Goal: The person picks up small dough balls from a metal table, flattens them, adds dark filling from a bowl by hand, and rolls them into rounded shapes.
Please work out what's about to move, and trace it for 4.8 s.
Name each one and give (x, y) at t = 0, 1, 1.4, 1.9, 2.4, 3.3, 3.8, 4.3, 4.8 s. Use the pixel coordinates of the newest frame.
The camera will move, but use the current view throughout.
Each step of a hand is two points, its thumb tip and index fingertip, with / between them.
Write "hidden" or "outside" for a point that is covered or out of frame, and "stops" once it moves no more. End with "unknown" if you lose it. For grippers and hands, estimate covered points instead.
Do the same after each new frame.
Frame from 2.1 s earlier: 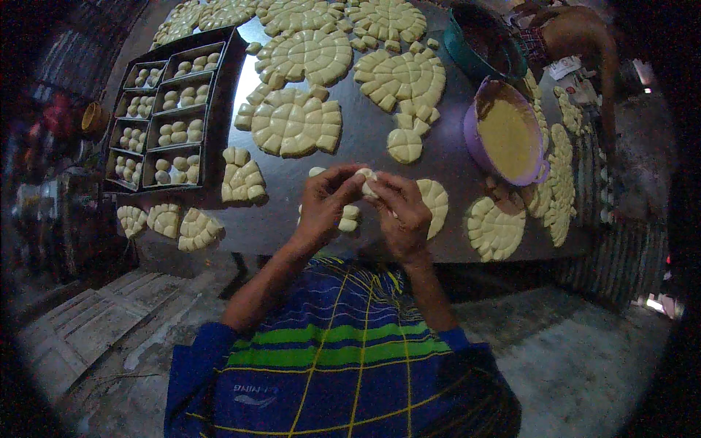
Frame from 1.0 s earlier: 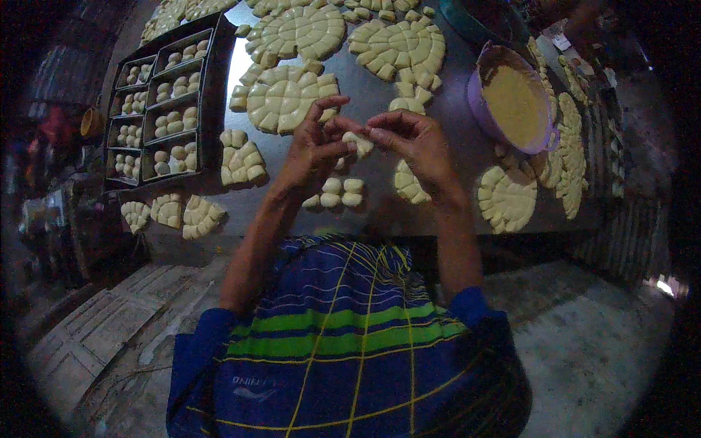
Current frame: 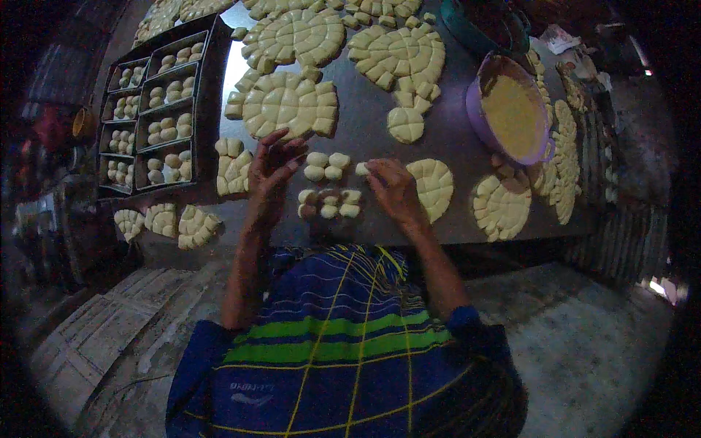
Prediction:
small dough ball: (424, 89) (424, 89) (456, 102) (440, 152) (461, 184) (522, 61) (470, 34) (485, 38) (450, 68)
small dough ball: (434, 92) (437, 94) (446, 101) (407, 145) (392, 133) (371, 118) stops
left hand: (299, 166)/(287, 132) (278, 162)/(272, 143) (297, 175)/(294, 158) (402, 137)/(403, 137) (389, 110)/(372, 85) (395, 159)/(393, 150) (258, 195)/(263, 193) (279, 184)/(283, 183) (392, 123)/(404, 119)
right hand: (370, 179)/(370, 167) (435, 100)/(440, 94) (451, 102)/(458, 99) (457, 155)/(446, 143) (466, 186)/(461, 170) (517, 66)/(512, 40) (474, 37)/(457, 30) (483, 38)/(470, 33) (460, 76)/(435, 35)

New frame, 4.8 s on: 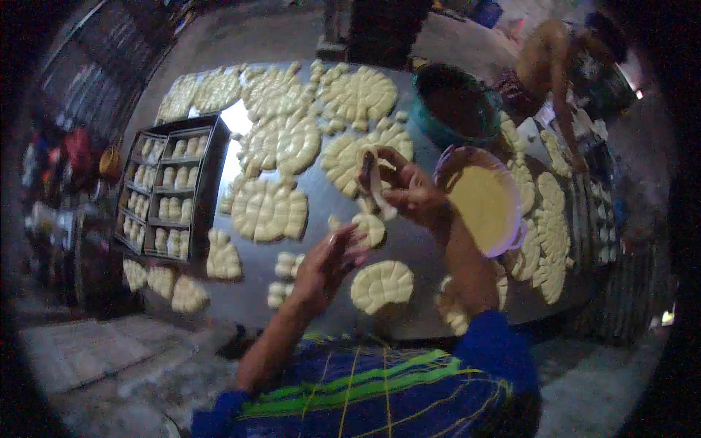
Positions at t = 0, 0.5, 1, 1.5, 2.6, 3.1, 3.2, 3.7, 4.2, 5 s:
small dough ball: (378, 184) (325, 254) (282, 268) (253, 290) (253, 277) (263, 297) (268, 298) (296, 310) (322, 264) (320, 265)
left hand: (330, 238)/(350, 230) (295, 262)/(311, 259) (278, 273)/(273, 259) (240, 283)/(245, 260) (249, 277)/(259, 267) (256, 297)/(264, 290) (261, 302)/(269, 295) (300, 315)/(299, 291) (301, 267)/(309, 252) (301, 257)/(303, 245)
right hand: (387, 190)/(370, 150) (334, 262)/(340, 219) (303, 291)/(283, 280) (267, 293)/(266, 282) (259, 289)/(257, 277) (261, 298)/(269, 284) (269, 299)/(275, 289) (311, 315)/(315, 304) (331, 269)/(330, 258) (341, 224)/(342, 215)

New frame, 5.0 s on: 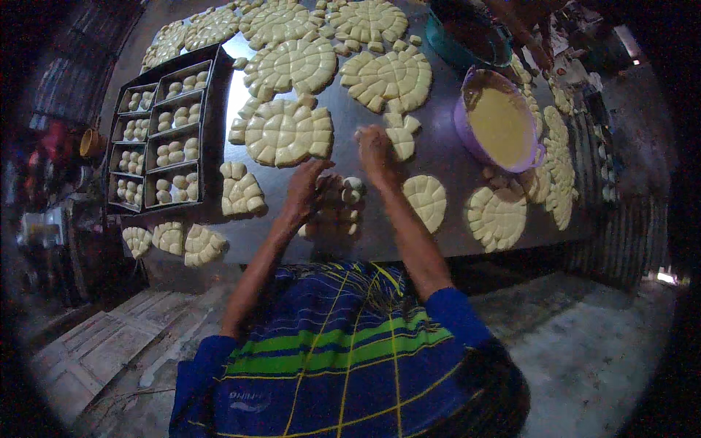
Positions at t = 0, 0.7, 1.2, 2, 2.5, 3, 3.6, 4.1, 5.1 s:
small dough ball: (359, 134) (454, 139) (518, 149) (510, 159) (432, 178) (366, 191) (330, 210) (331, 201) (314, 218)
left hand: (332, 176)/(333, 162) (433, 229)/(424, 210) (366, 204)/(368, 204) (364, 201)/(369, 202) (402, 185)/(417, 184) (366, 198)/(361, 187) (326, 191)/(339, 190) (331, 203)/(337, 185) (309, 217)/(309, 205)
right hand: (365, 143)/(364, 134) (411, 221)/(398, 207) (512, 155)/(511, 147) (509, 161)/(500, 152) (443, 186)/(437, 151) (390, 216)/(376, 202) (348, 212)/(336, 193) (347, 200)/(350, 188) (323, 213)/(324, 210)

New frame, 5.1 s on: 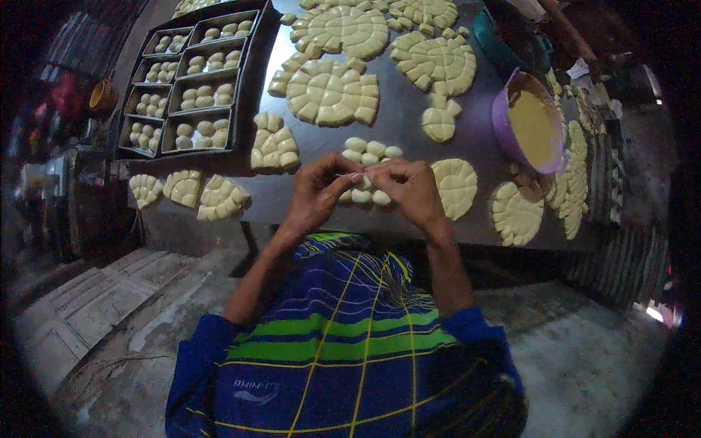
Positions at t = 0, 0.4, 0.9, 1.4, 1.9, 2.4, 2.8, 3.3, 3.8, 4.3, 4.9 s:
small dough ball: (365, 178) (293, 191) (282, 188) stops
small dough ball: (452, 107) (452, 107) (452, 107) (454, 108) (478, 115) (471, 159) (509, 97) (531, 56) (499, 54) (513, 44) (453, 131)
left hand: (357, 177)/(357, 165) (278, 194)/(273, 142) (202, 189)/(198, 164) (254, 175)/(251, 152) (368, 144)/(371, 133) (477, 143)/(474, 125) (515, 198)/(518, 180) (408, 143)/(408, 139) (357, 154)/(355, 154) (382, 146)/(379, 143) (422, 145)/(435, 148)
right hand: (371, 175)/(370, 174) (308, 199)/(306, 184) (297, 198)/(292, 184) (451, 110)/(457, 107) (480, 120)/(478, 109) (468, 171)/(463, 153) (480, 178)/(471, 160) (522, 55)/(518, 45) (496, 54)/(488, 48) (515, 47)/(505, 38) (466, 145)/(460, 104)

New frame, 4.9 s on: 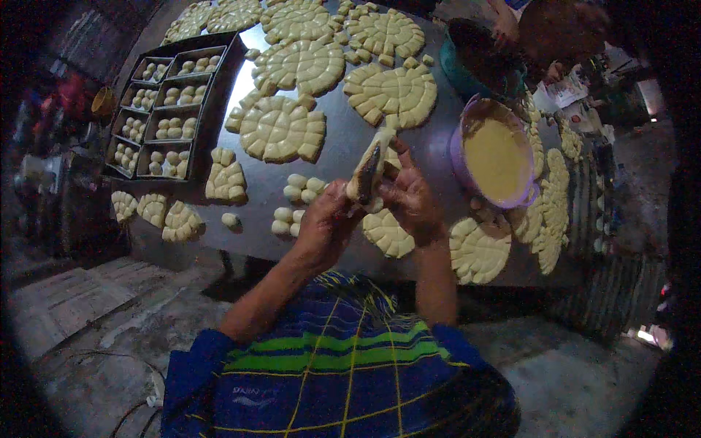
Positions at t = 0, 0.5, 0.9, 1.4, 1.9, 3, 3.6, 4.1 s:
small dough ball: (370, 169) (294, 193) (273, 236) (257, 217) (274, 215) (267, 219) (218, 238) (230, 227)
left hand: (341, 184)/(357, 186) (310, 200)/(303, 182) (276, 216)/(290, 212) (265, 202)/(283, 197) (281, 213)/(293, 196) (278, 219)/(285, 212) (221, 243)/(220, 208) (185, 223)/(190, 205)
right hand: (384, 183)/(386, 139) (334, 221)/(316, 210) (310, 229)/(304, 213) (274, 229)/(269, 202) (304, 216)/(307, 206) (284, 216)/(286, 207) (235, 242)/(243, 221) (240, 241)/(236, 230)

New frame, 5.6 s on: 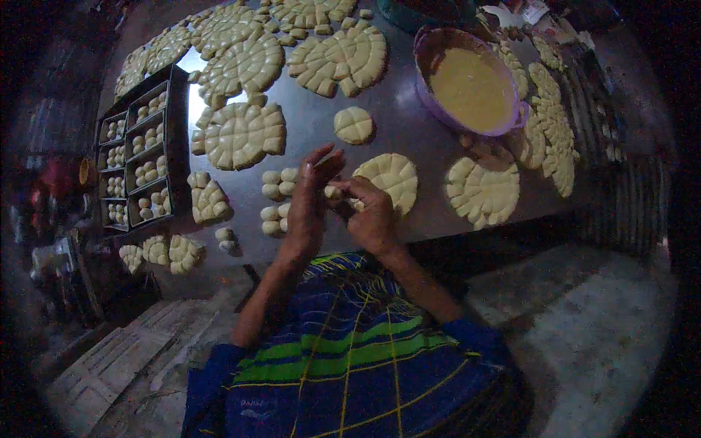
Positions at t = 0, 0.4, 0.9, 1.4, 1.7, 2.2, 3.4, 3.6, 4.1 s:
small dough ball: (337, 195) (403, 161) (476, 125) (476, 127) (483, 126) (402, 149) (285, 201) (279, 203) (292, 201)
left hand: (305, 164)/(327, 146) (403, 208)/(397, 194) (374, 188)/(380, 182) (309, 194)/(314, 194) (322, 192)/(326, 193) (375, 163)/(397, 159) (274, 189)/(291, 192) (259, 189)/(280, 183) (286, 208)/(290, 190)
right hand: (337, 205)/(329, 180) (372, 233)/(365, 207) (481, 134)/(474, 118) (478, 127)/(466, 121) (488, 127)/(476, 122) (418, 154)/(407, 118) (297, 201)/(276, 189) (275, 215)/(259, 190) (299, 200)/(299, 194)

